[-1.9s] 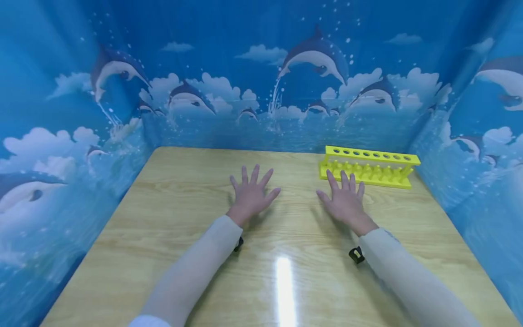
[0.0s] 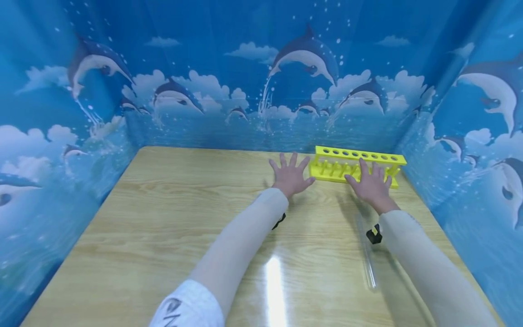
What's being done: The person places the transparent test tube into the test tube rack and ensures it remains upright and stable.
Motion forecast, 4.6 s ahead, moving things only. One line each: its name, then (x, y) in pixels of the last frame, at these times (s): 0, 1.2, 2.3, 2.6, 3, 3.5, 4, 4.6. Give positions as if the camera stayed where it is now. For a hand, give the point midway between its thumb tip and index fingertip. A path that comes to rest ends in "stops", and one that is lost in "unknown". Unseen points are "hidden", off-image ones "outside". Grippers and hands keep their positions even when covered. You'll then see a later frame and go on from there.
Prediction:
right hand: (352, 166) (385, 154) (385, 159) (385, 161) (392, 163) (395, 166) (395, 167) (392, 170)

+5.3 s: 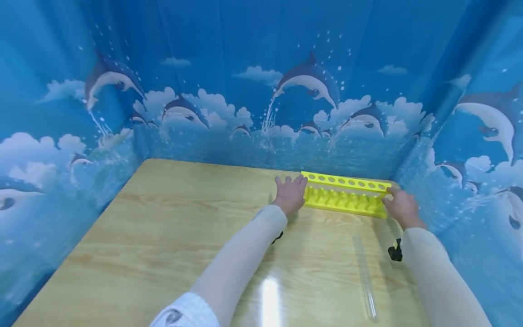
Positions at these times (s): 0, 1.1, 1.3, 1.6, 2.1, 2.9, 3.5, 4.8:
yellow test tube rack: (344, 193) (322, 193) (317, 193) (308, 195) (306, 194) (300, 195) (297, 198) (292, 201)
left hand: (305, 189) (285, 188) (281, 190) (273, 190) (270, 188) (263, 194) (259, 195) (254, 196)
right hand: (385, 194) (363, 195) (358, 195) (348, 195) (344, 195) (339, 195) (335, 196) (331, 200)

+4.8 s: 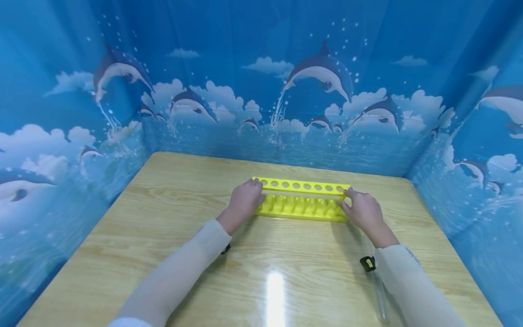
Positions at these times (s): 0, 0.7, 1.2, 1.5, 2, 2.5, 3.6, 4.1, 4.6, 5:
yellow test tube rack: (301, 198) (298, 202) (297, 206) (297, 208) (295, 210) (294, 212) (292, 216) stops
left hand: (262, 192) (262, 195) (260, 198) (259, 200) (257, 203) (256, 204) (254, 209) stops
right hand: (341, 198) (341, 200) (341, 204) (340, 206) (339, 209) (337, 211) (337, 216) stops

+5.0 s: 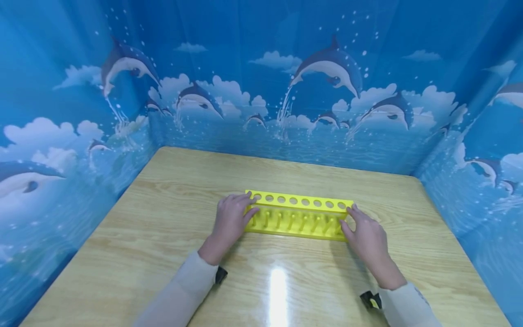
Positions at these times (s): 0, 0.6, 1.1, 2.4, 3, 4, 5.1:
left hand: (258, 205) (254, 200) (250, 197) stops
right hand: (344, 216) (344, 216) (344, 217) (355, 206) (369, 209) (370, 224) (376, 242)

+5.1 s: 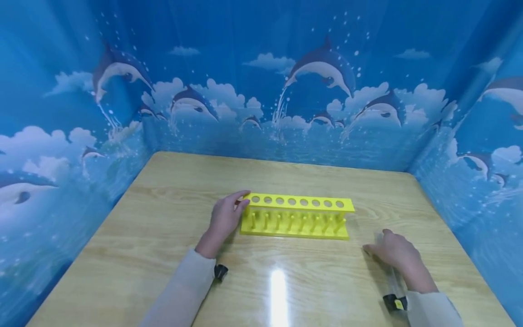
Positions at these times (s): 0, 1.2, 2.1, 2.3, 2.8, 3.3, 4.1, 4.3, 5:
transparent test tube: (391, 274) (385, 270) (383, 269) (382, 267) (381, 264) (378, 256) (368, 237) (367, 234) (363, 225)
right hand: (375, 239) (375, 258) (373, 255) (373, 254) (373, 250) (371, 242) (365, 216) (365, 212) (363, 202)

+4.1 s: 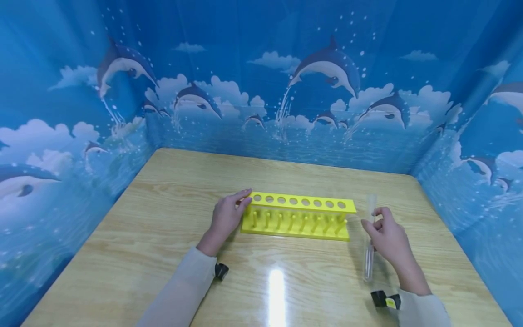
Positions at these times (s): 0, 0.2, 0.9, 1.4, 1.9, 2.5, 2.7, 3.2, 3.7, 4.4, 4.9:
transparent test tube: (370, 239) (369, 235) (365, 226) (361, 222) (363, 212) (370, 199) (372, 196) (375, 193) (378, 190) (375, 186) (371, 185)
right hand: (367, 217) (367, 213) (365, 204) (364, 200) (368, 196) (376, 188) (378, 186) (382, 182) (384, 179) (378, 179) (373, 178)

